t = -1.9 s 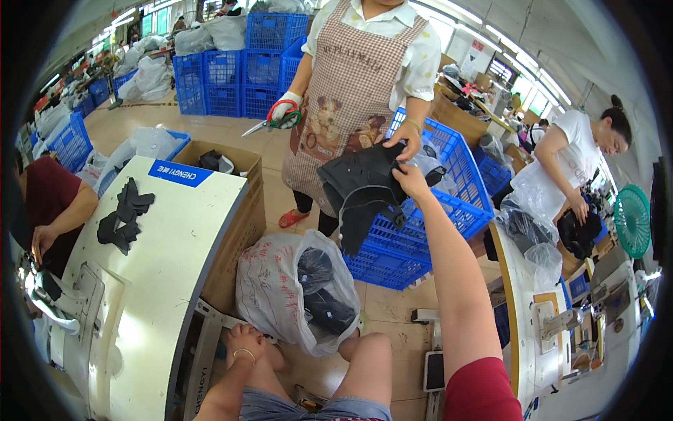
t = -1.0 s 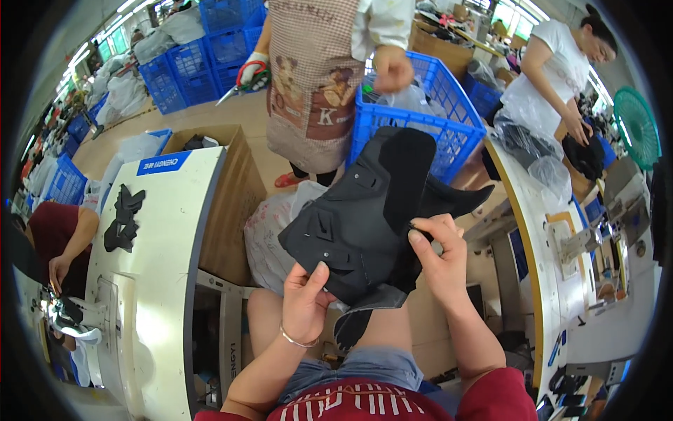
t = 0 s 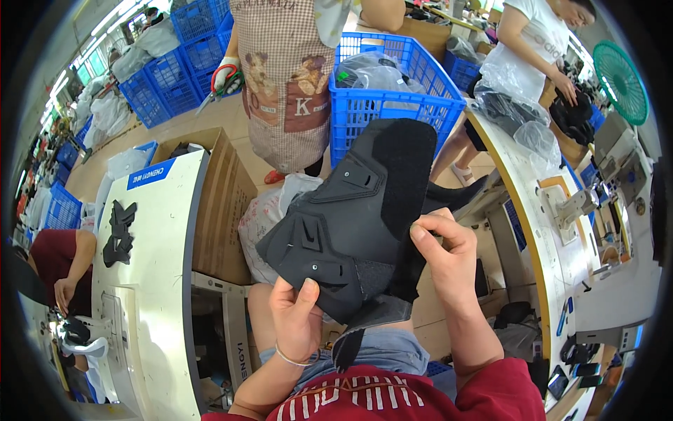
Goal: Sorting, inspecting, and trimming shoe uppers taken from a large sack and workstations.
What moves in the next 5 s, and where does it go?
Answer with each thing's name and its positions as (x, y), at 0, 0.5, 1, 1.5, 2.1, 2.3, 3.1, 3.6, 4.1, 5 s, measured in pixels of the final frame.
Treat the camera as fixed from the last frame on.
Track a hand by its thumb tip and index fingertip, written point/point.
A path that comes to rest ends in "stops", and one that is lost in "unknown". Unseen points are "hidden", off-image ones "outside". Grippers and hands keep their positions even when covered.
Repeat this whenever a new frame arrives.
black shoe upper: (357, 221) (371, 238) (370, 236) (367, 269) (389, 277) (423, 270) (447, 277) (441, 242) (434, 265) (415, 272)
blue thread snips: (562, 320) (562, 320) (562, 320) (562, 320) (562, 320) (562, 320) (562, 320) (564, 313) (458, 302) (496, 285)
left hand: (306, 280)/(313, 263) (316, 279)/(330, 266) (307, 288)/(316, 287) outside/(530, 361) (365, 412)/(563, 332) (450, 311)/(466, 241) (410, 299)/(426, 277) (397, 312)/(410, 315) (403, 331)/(408, 328) (405, 255)/(396, 231)
right hand: (410, 232)/(408, 226) (412, 239)/(410, 234) (400, 261)/(401, 258) (381, 294)/(383, 290) (398, 300)/(399, 293) (409, 306)/(410, 298) (538, 307)/(546, 299) (564, 318)/(557, 318) (435, 296)/(435, 302) (468, 281)/(466, 274)

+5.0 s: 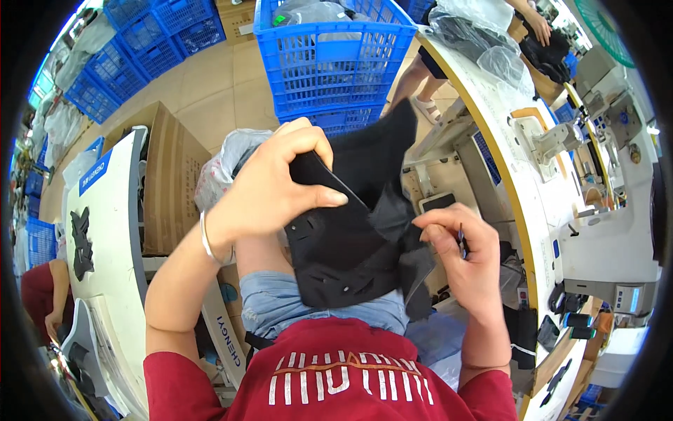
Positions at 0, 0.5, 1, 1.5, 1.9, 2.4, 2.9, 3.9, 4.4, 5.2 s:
black shoe upper: (352, 226) (346, 217) (341, 185) (351, 220) (353, 223) (356, 226) (362, 230) (364, 229) (365, 228) (364, 219)
blue thread snips: (462, 242) (385, 215) (374, 194) (378, 229) (377, 231) (377, 236) (363, 249) (359, 247) (359, 244) (390, 239)
left hand: (337, 205)/(318, 177) (335, 180)/(332, 147) (355, 217)/(321, 151) (362, 245)/(337, 166) (362, 250)/(339, 173) (362, 252)/(343, 177) (368, 254)/(350, 177) (368, 253)/(352, 177) (371, 252)/(355, 175) (365, 254)/(347, 183)
right hand: (427, 232)/(422, 223) (380, 225)/(373, 204) (362, 196)/(364, 185) (376, 229)/(372, 227) (376, 233)/(373, 235) (372, 234)/(374, 234) (400, 251)/(405, 222) (403, 251)/(404, 230) (403, 248)/(403, 227) (381, 251)/(386, 229)

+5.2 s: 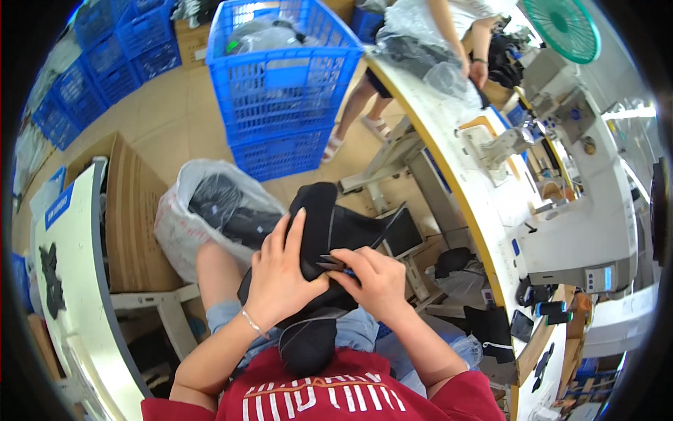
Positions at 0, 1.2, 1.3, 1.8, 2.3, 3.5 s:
black shoe upper: (318, 244) (340, 254) (342, 252) (323, 242) (335, 244) (321, 242)
blue thread snips: (336, 265) (391, 264) (392, 264) (361, 263) (368, 261) (352, 253)
left hand: (322, 278)/(298, 212) (344, 270)/(323, 211) (345, 270)/(325, 211) (334, 269)/(313, 212) (344, 274)/(328, 215) (328, 272)/(311, 216)
right hand: (337, 274)/(339, 253) (378, 272)/(380, 256) (382, 276)/(384, 257) (343, 265)/(348, 249) (351, 260)/(357, 257) (337, 252)/(341, 251)

